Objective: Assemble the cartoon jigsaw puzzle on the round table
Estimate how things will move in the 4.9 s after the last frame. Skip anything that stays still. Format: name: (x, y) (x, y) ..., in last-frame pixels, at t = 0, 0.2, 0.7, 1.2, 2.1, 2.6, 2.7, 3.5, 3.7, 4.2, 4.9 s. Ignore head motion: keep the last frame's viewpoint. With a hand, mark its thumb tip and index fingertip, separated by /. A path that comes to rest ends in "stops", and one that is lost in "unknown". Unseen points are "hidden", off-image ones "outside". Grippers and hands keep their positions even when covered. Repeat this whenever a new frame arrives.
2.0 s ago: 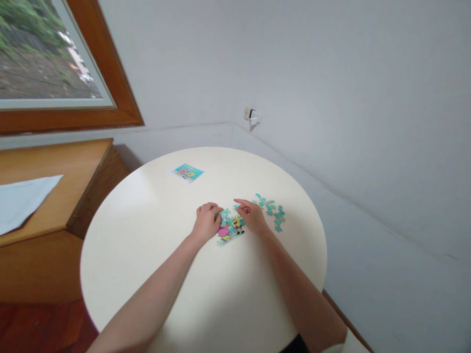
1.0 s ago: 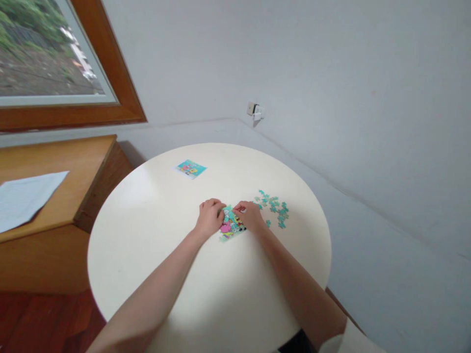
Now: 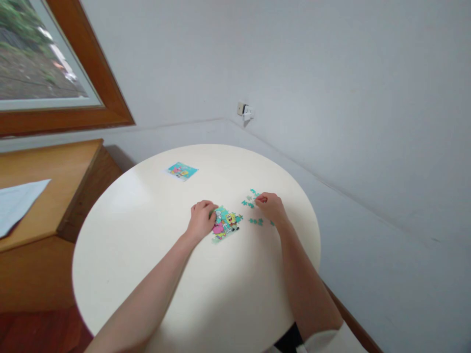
small turquoise jigsaw piece: (252, 221) (252, 221) (252, 221) (251, 220) (238, 209) (237, 210) stops
right hand: (257, 201)/(254, 202) (258, 202)/(254, 202) (255, 223)/(253, 218) (254, 222)/(253, 220) (239, 212)/(234, 210) (239, 212)/(233, 209) (239, 212)/(233, 210) (238, 212)/(233, 211) stops

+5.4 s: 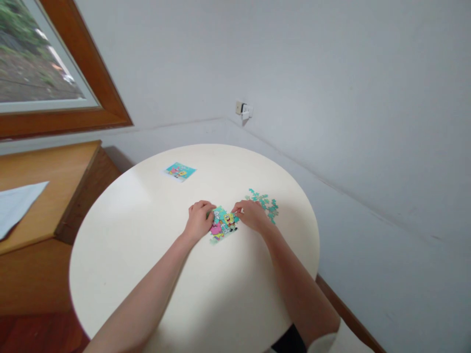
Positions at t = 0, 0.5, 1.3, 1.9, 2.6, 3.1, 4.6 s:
left hand: (210, 213)/(217, 208) (210, 213)/(216, 208) (210, 213)/(216, 208) (210, 213)/(216, 208) (225, 226)/(233, 219) (225, 226)/(233, 217) (218, 219)/(224, 216)
right hand: (237, 213)/(232, 214) (238, 210)/(233, 213) (236, 210)/(234, 209) (237, 213)/(232, 210) (237, 214)/(233, 211) (236, 213)/(229, 209) (229, 209)/(223, 208)

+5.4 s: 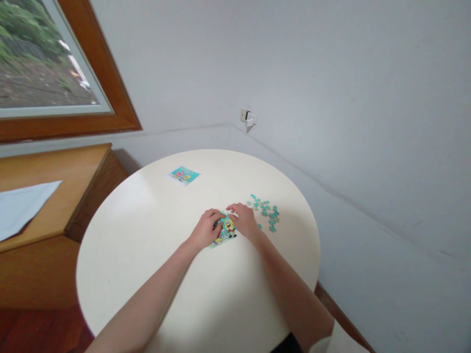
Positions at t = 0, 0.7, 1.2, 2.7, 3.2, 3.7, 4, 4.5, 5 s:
small turquoise jigsaw piece: hidden hidden hidden hidden hidden hidden (274, 208) (272, 209) (261, 205)
left hand: (220, 223)/(226, 219) (199, 221)/(202, 216) (188, 253)/(182, 239) (187, 257)/(188, 246) stops
right hand: (231, 214)/(226, 211) (212, 227)/(214, 210) (207, 230)/(212, 212) (275, 224)/(272, 213) (274, 223)/(270, 213) (275, 223)/(270, 215) (278, 209)/(276, 206) (272, 211)/(272, 207) (262, 206)/(261, 206)

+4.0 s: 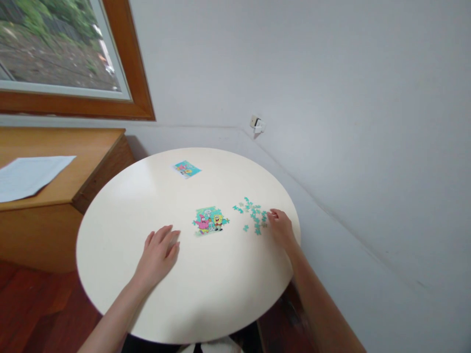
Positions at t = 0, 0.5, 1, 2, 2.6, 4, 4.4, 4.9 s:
small turquoise jigsaw piece: (265, 213) (263, 214) (253, 207) (249, 204) (250, 204) (236, 202) (227, 208) (226, 212)
right hand: (268, 214)/(268, 212) (262, 216)/(264, 212) (253, 208)/(252, 208) (251, 206)/(247, 206) (253, 206)/(248, 207) (237, 199)/(241, 201) (226, 212)/(225, 207) (226, 215)/(225, 212)

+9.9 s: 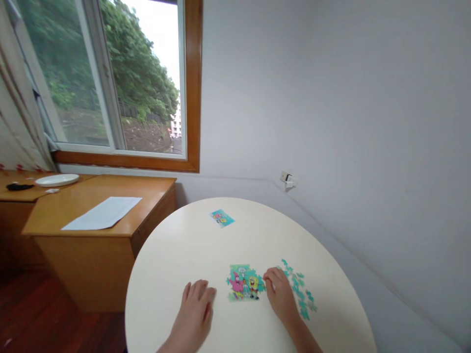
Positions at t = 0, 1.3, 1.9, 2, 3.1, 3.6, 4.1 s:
right hand: (268, 278)/(263, 284) (272, 277)/(265, 280) (299, 280)/(301, 270) (296, 280)/(298, 271) (295, 279)/(295, 276) stops

